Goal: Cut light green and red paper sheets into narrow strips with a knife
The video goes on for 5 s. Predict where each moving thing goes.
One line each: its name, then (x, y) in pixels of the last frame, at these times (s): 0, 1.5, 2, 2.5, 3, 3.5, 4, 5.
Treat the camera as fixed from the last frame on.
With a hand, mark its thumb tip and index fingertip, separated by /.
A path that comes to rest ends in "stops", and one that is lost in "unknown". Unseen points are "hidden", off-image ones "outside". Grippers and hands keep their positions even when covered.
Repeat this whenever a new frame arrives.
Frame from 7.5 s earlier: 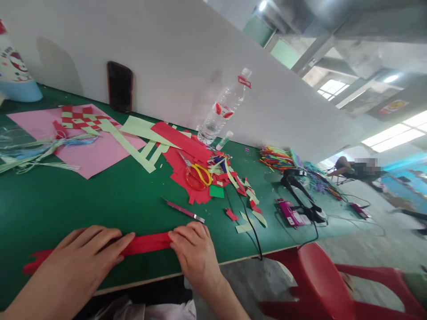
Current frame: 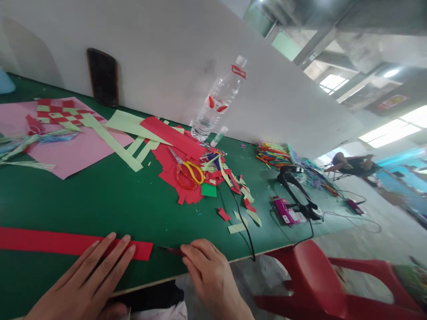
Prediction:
long folded red paper strip: (70, 244) hidden hidden (82, 244) (118, 261) (126, 254) (133, 259) (125, 254)
pink utility knife: (176, 252) (175, 247) (175, 246) (192, 250) (178, 205) (175, 204) (162, 211) (165, 221)
right hand: (191, 253)/(179, 252) (187, 250)/(178, 247) (186, 248)/(177, 246) (180, 238)/(181, 224) (162, 204)/(169, 194) (147, 209)/(153, 193) (138, 217)/(151, 195) (149, 218)/(159, 195)

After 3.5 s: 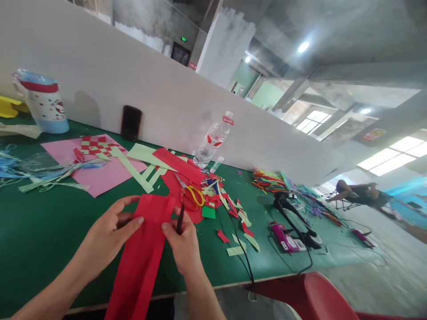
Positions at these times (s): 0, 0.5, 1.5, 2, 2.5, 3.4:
pink utility knife: (180, 220) (169, 226) (170, 236) (163, 241) (161, 246) (180, 238)
left hand: (146, 212)/(140, 198) (144, 213)/(138, 201) (142, 221)/(130, 203) (142, 227)/(134, 211) (142, 228)/(135, 213) (136, 239)/(130, 217)
right hand: (160, 222)/(163, 210) (151, 229)/(161, 212) (158, 233)/(166, 214) (148, 239)/(153, 218) (150, 243)/(150, 222) (158, 236)/(163, 248)

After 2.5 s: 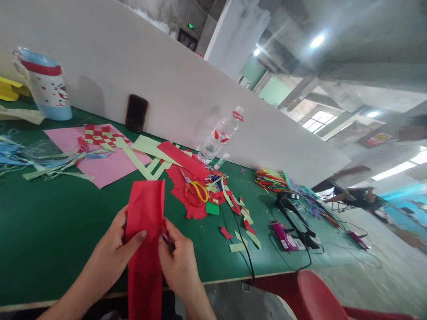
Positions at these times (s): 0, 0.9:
pink utility knife: (167, 241) (186, 234)
left hand: (150, 222)/(141, 206) (144, 233)/(135, 210)
right hand: (157, 237)/(156, 216) (165, 230)/(169, 242)

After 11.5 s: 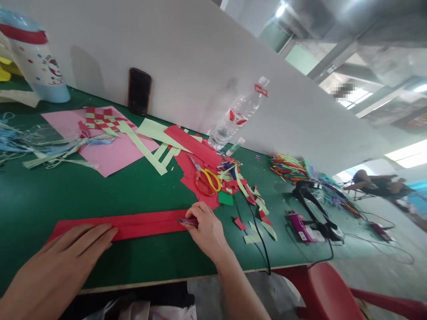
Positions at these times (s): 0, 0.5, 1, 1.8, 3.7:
long folded red paper strip: (123, 228) (132, 225) (130, 223) (122, 228) hidden
pink utility knife: (189, 221) (188, 237) (186, 217) (153, 263) (189, 280)
left hand: (81, 257)/(115, 236) (81, 244)/(110, 232) (105, 216)/(114, 214) (132, 266)/(140, 225) unknown
right hand: (189, 221)/(187, 219) (186, 225)/(180, 225) (190, 219)/(184, 214) (171, 236)/(160, 213) (169, 287)/(168, 263)

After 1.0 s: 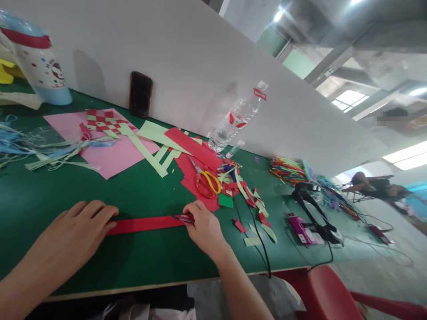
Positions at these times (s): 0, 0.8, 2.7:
long folded red paper strip: (130, 226) (122, 230) hidden
pink utility knife: (185, 219) (153, 266) (189, 283)
left hand: (105, 219)/(113, 216) (131, 269)/(140, 228) unknown
right hand: (190, 221)/(183, 216) (171, 239)/(160, 216) (169, 289)/(168, 266)

